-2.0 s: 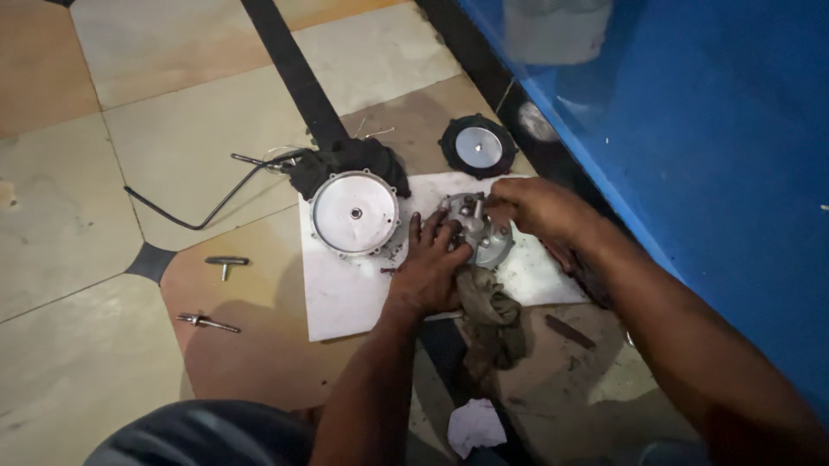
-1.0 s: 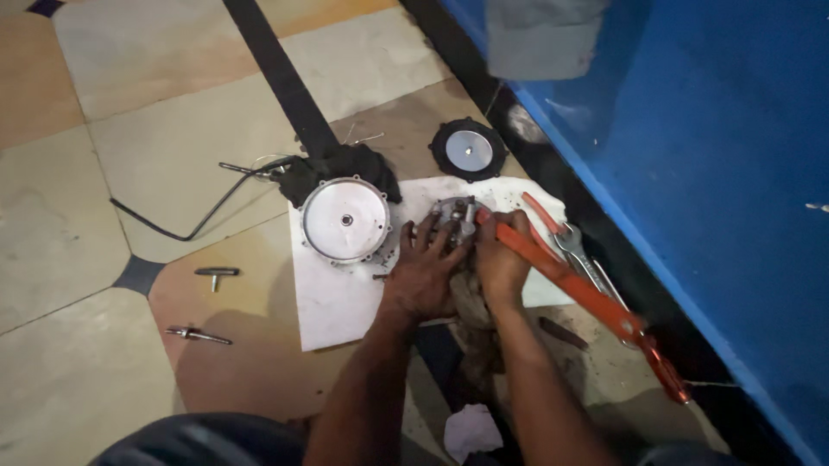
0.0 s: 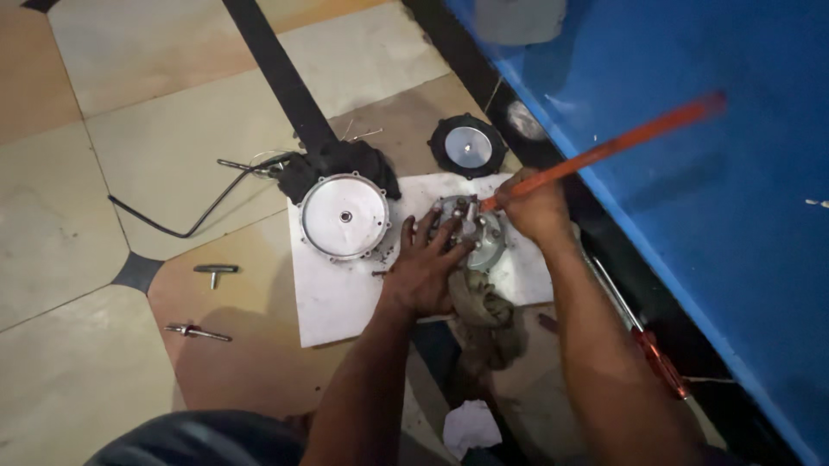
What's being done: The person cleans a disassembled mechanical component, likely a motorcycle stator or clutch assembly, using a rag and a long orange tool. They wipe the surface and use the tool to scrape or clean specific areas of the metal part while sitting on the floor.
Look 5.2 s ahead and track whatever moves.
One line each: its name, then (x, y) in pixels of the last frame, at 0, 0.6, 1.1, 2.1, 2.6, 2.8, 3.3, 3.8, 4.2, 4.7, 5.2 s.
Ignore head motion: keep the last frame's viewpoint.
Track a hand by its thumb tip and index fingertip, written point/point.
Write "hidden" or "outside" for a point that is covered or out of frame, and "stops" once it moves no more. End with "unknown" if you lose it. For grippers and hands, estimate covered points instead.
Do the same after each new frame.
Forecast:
orange hacksaw blade: (598, 153) (548, 202) (592, 255) (614, 170) (536, 156) (498, 170) stops
dirty olive-brown rag: (483, 317) (483, 317) (483, 317) (483, 317) (483, 317) (483, 317) (497, 303) (501, 303) (503, 297) (500, 292) (501, 283)
left hand: (464, 291)/(471, 239) (462, 285)/(473, 238) (467, 286)/(475, 237) (463, 281)/(475, 238) (467, 280)/(476, 235) (467, 285)/(473, 234) (465, 298)/(462, 225) stops
right hand: (492, 197)/(503, 196) (486, 198)/(497, 201) (496, 219)/(503, 218) (510, 218)/(508, 219) (539, 249)/(550, 246) (508, 264)/(515, 255) (504, 219)/(504, 200) (482, 231)/(487, 204) (489, 226)/(494, 214) (487, 223)/(485, 195) (644, 318)/(670, 278)

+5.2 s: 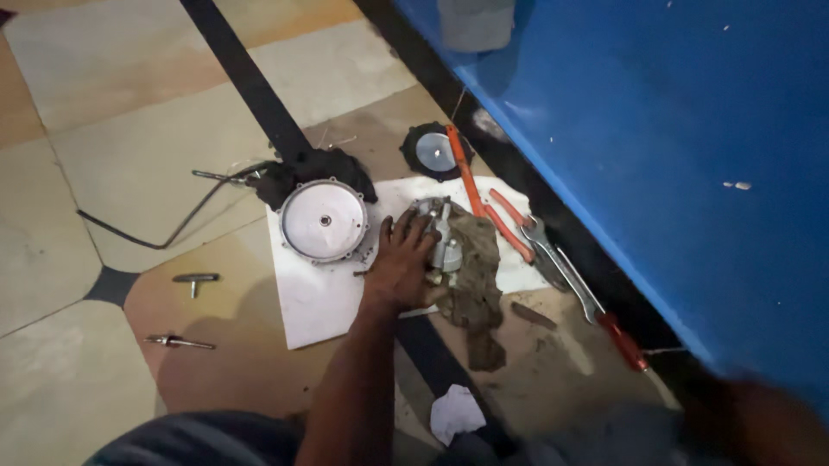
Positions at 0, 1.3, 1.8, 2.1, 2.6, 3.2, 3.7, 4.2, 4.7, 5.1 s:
dirty olive-brown rag: (473, 282) (473, 282) (473, 282) (473, 282) (474, 291) (471, 291) (469, 290) (467, 302) stops
right hand: (608, 310)/(629, 272) outside/(697, 463) (657, 401)/(660, 397) (528, 229)/(531, 226) (455, 209)/(470, 214) (470, 208)/(485, 217) (464, 231)/(459, 227) (447, 232)/(446, 217) (455, 221)/(455, 215) (462, 231)/(455, 222)

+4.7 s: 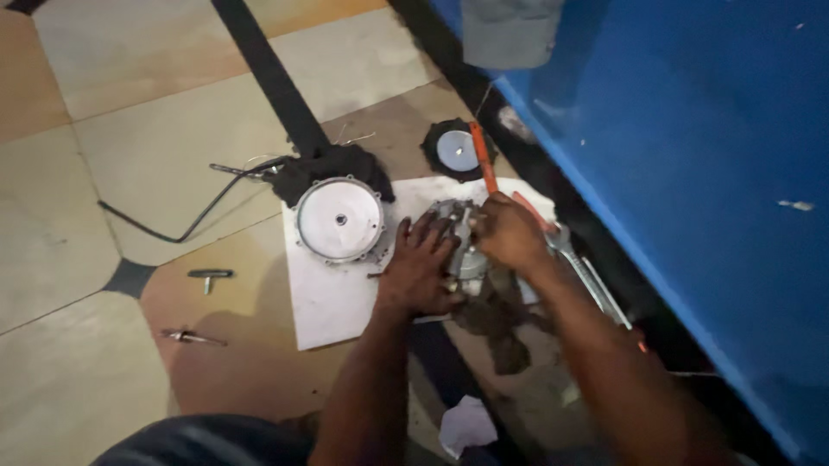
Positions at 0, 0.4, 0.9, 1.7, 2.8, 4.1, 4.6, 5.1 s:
orange hacksaw blade: (488, 175) (488, 175) (488, 175) (488, 175) (488, 175) (483, 181) (672, 299) (572, 290)
dirty olive-brown rag: (495, 308) (492, 306) (534, 273) (524, 318) (503, 323) (478, 285) (471, 286) (464, 298)
grey cast metal housing with fittings: (460, 237) (459, 238) (458, 228) (441, 232) (441, 232) (450, 226) hidden hidden
left hand: (460, 299)/(454, 238) (454, 297)/(453, 234) (491, 266)/(478, 214) (487, 289)/(488, 282) (508, 288)/(509, 276) (467, 253)/(461, 213) (468, 258)/(455, 206) (466, 253)/(445, 201)
right hand: (476, 221)/(476, 215) (483, 232)/(476, 223) (584, 252)/(581, 210) (571, 283)/(559, 277) (512, 313)/(506, 288) (491, 238)/(490, 225) (527, 233)/(536, 230) (483, 238)/(487, 227)

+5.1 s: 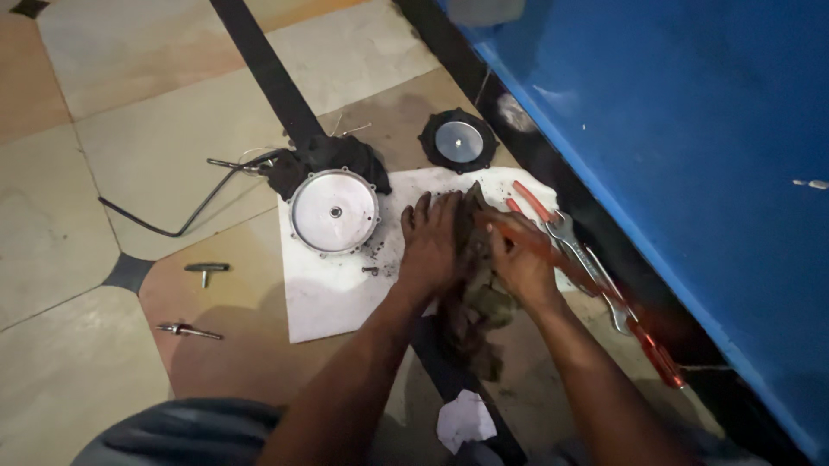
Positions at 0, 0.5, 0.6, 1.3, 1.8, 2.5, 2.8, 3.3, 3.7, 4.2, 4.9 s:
orange hacksaw blade: (583, 276) (585, 277) (592, 269) (594, 268) (516, 278) (505, 254) (511, 252) (519, 249) (510, 287) (603, 206) (544, 303)
dirty olive-brown rag: (474, 287) (473, 288) (473, 289) (476, 292) (466, 311) (466, 321) (466, 327) (473, 308) (475, 303) (479, 284) (475, 285)
left hand: (475, 243)/(454, 191) (473, 245)/(454, 192) (473, 247)/(463, 190) (480, 254)/(460, 195) (471, 253)/(455, 190) (468, 257)/(461, 192) (472, 259)/(463, 195) (472, 261)/(453, 195) (471, 275)/(452, 197) (468, 275)/(451, 194) (461, 274)/(456, 201)
right hand: (492, 228)/(496, 217) (489, 228)/(492, 217) (493, 225)/(494, 214) (492, 218)/(494, 206) (475, 219)/(482, 215) (469, 211)/(478, 208) (460, 209)/(468, 202) (470, 213)/(478, 202) (472, 223)/(474, 218) (487, 211)/(500, 194) (486, 247)/(473, 225)

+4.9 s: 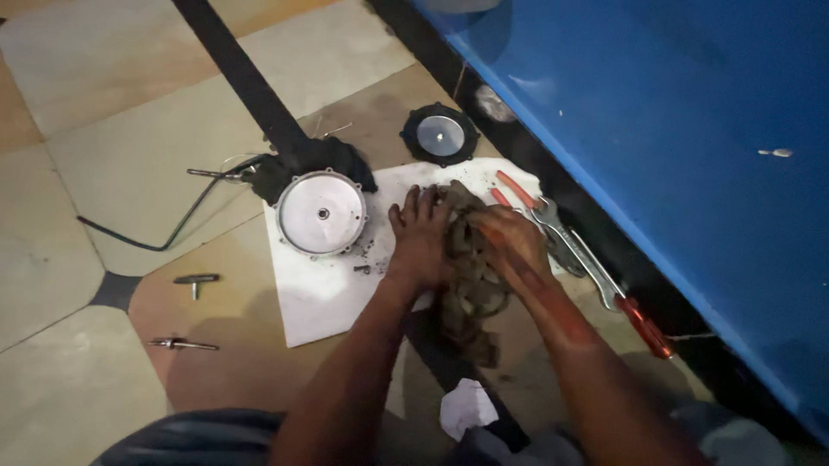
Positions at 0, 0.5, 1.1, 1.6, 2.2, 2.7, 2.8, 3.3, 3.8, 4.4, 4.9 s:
orange hacksaw blade: (538, 287) (582, 184) (525, 194) (499, 221) (542, 251) (559, 216) (642, 158) (598, 171) (556, 199) (542, 200) (502, 228)
dirty olive-brown rag: (469, 276) (464, 284) (459, 308) (460, 307) (474, 283) (480, 279) (480, 276) (473, 282) (465, 293) (461, 306) (462, 313)
left hand: (455, 267)/(445, 196) (461, 267)/(457, 208) (462, 260)/(443, 195) (460, 259)/(446, 194) (467, 268)/(444, 204) (466, 269)/(447, 214) (462, 267)/(449, 217) (457, 269)/(458, 237) (460, 266)/(456, 240) (458, 269)/(458, 233) (459, 269)/(462, 222)
right hand: (478, 238)/(464, 217) (473, 195)/(477, 188) (458, 183)/(468, 187) (458, 197)/(458, 194) (475, 224)/(478, 215) (504, 206)/(501, 200) (512, 201)/(507, 202) (481, 197)/(492, 181) (469, 202)/(484, 191) (463, 193)/(473, 194) (458, 208)/(468, 208)

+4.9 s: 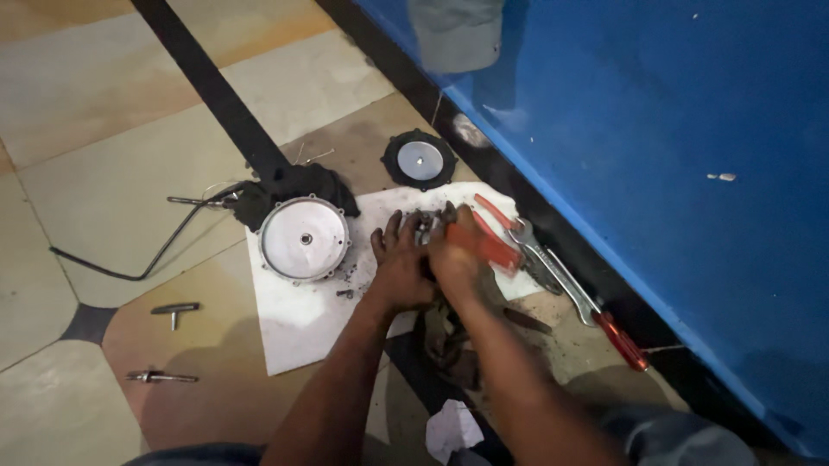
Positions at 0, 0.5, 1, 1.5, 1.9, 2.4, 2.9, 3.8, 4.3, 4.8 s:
orange hacksaw blade: (483, 246) (478, 259) (600, 226) (587, 242) (574, 284) (581, 232) (557, 165) hidden hidden hidden
dirty olive-brown rag: (447, 330) (447, 328) (453, 294) (451, 292) (460, 289) (454, 294) stops
left hand: (443, 287)/(445, 240) (441, 281)/(440, 247) (450, 290)/(444, 256) (442, 284)/(439, 244) (440, 283)/(428, 231) (445, 283)/(425, 224) (444, 272)/(415, 210) (447, 277)/(411, 208) (446, 275)/(409, 208) (443, 274)/(402, 201)
right hand: (441, 227)/(450, 226) (440, 225)/(445, 219) (480, 228)/(487, 222) (471, 239)/(471, 232) (492, 236)/(481, 231) (465, 236)/(459, 229) (457, 226)/(441, 221) (459, 221)/(438, 214) (458, 217)/(440, 216) (431, 220)/(413, 212)

